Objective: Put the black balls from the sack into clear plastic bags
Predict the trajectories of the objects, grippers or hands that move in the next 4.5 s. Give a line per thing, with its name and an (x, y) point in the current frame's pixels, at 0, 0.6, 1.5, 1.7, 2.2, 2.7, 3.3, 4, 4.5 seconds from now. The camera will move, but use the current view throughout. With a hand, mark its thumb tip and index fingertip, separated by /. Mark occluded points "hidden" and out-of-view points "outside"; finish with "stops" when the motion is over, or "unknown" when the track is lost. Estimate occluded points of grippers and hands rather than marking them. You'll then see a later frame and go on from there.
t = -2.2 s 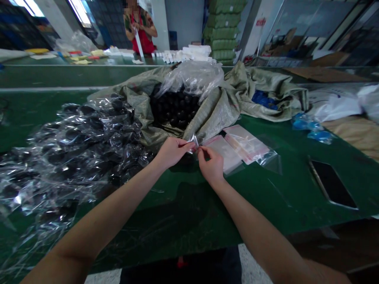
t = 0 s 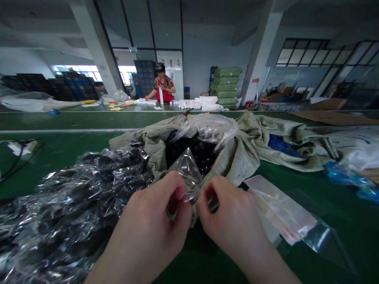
clear plastic bag: (187, 174) (182, 192) (193, 195) (189, 194) (190, 193) (195, 194) (198, 193) (198, 193) (205, 191)
black ball: hidden hidden (202, 222) (200, 190) (196, 189) (197, 185) (198, 184) (197, 186) (202, 181)
left hand: (181, 202)/(181, 208) (169, 212)/(165, 225) (187, 188)/(188, 187) (190, 191)/(190, 183) (187, 185)/(188, 180) (193, 182)/(191, 180) (198, 179)/(193, 185) (197, 180)/(192, 185) (201, 182)/(197, 181)
right hand: (204, 194)/(207, 202) (200, 207)/(207, 224) (200, 242)/(202, 221) (196, 213)/(200, 193) (194, 203)/(200, 185) (198, 199)/(198, 183) (195, 197)/(200, 183) (200, 198)/(201, 183) (202, 190)/(204, 179)

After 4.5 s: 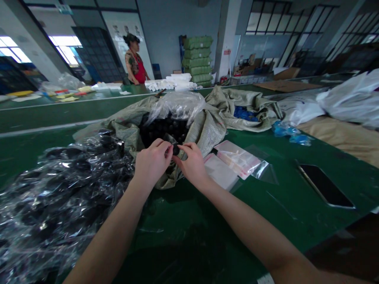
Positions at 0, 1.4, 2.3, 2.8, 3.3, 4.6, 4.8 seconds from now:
clear plastic bag: (177, 155) (177, 135) (171, 137) (166, 139) (170, 145) (183, 147) (184, 150)
black ball: (176, 150) (179, 143) (176, 146) (170, 146) (174, 144) (184, 148) (185, 151)
left hand: (171, 148)/(169, 149) (174, 151)/(170, 151) (175, 145)/(167, 150) (163, 140)/(166, 146) (171, 149)/(172, 151) (176, 149)/(176, 156) (177, 147)/(178, 158)
right hand: (175, 154)/(176, 146) (178, 149)/(184, 145) (182, 141)/(180, 150) (177, 144)/(176, 154) (181, 140)/(178, 155) (191, 136)/(192, 137) (194, 140)/(194, 141)

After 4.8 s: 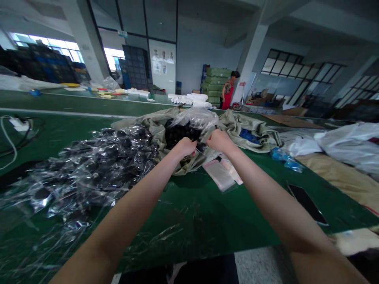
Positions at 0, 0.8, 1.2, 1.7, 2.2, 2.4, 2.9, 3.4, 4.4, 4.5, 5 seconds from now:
clear plastic bag: (200, 147) (197, 159) (195, 163) (193, 177) (196, 177) (191, 177) (186, 174) (186, 175) (185, 181) stops
black ball: (201, 148) (196, 165) (194, 167) (193, 182) (196, 182) (189, 182) (185, 179) (185, 177) (186, 182) stops
left hand: (196, 144)/(195, 152) (195, 153)/(194, 161) (191, 162)/(194, 171) (188, 181)/(187, 175) (191, 176)/(191, 177) (186, 173)/(185, 175) (180, 170)/(180, 172) (180, 170)/(179, 171) (181, 171)/(179, 174) (182, 170)/(179, 173) (185, 169)/(180, 172)
right hand: (209, 141)/(208, 143) (204, 149)/(205, 155) (197, 157)/(199, 162) (195, 168)/(194, 170) (197, 164)/(197, 167) (201, 159)/(199, 164) (191, 176)/(192, 178) (198, 170)/(198, 172) (193, 173)/(193, 175) (193, 174)/(193, 175) (190, 180)/(190, 181)

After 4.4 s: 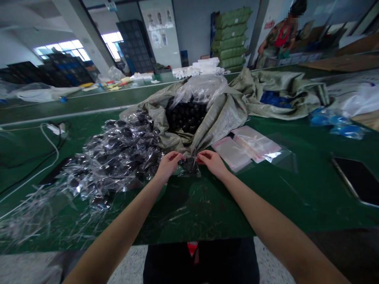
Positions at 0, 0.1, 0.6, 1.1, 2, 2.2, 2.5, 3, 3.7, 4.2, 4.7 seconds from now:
clear plastic bag: (189, 164) (189, 164) (189, 163) (190, 162) (199, 163) (199, 163) (199, 165) (199, 165) (198, 167) (200, 158) (198, 161)
black ball: (189, 166) (189, 165) (190, 164) (190, 164) (198, 167) (198, 166) (198, 167) (198, 167) (198, 170) (199, 161) (199, 166)
left hand: (183, 154)/(183, 158) (183, 153)/(182, 157) (185, 152)/(182, 155) (183, 153)/(179, 156) (200, 154)/(201, 151) (202, 153)/(203, 153) (201, 154)/(200, 153) (198, 152)/(198, 151) (200, 153)/(202, 153) (162, 134)/(159, 139) (190, 162)/(189, 163)
right hand: (197, 156)/(198, 157) (197, 156)/(197, 157) (195, 163)/(195, 164) (198, 157)/(198, 156) (202, 152)/(200, 152) (203, 153)/(200, 153) (203, 154)/(199, 154) (203, 155)/(199, 156) (202, 155)/(199, 155) (207, 149)/(207, 150) (204, 150)/(205, 151)

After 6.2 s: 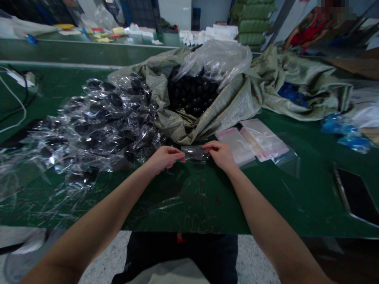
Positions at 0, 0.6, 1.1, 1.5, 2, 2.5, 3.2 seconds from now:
right hand: (208, 150)/(202, 148) (205, 154)/(208, 147) (204, 157)/(207, 146) (203, 159)/(205, 147) (201, 160)/(203, 150) (200, 158)/(200, 157) (198, 155)/(201, 153)

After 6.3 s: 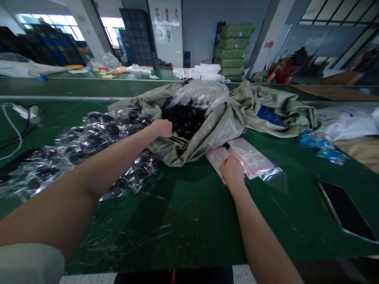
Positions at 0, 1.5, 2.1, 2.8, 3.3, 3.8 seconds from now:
clear plastic bag: (220, 162) (136, 142) (147, 130) (151, 140) (146, 133) (139, 133)
left hand: (171, 134)/(168, 130) (162, 139)/(167, 141) (171, 139)/(175, 137) (168, 136)/(167, 141) (167, 138)/(166, 141) (164, 138)/(161, 144)
right hand: (225, 161)/(226, 163) (176, 135)/(179, 135) (175, 131)/(171, 135) (176, 139)/(178, 148) (178, 141)/(183, 150) (178, 143)/(182, 150)

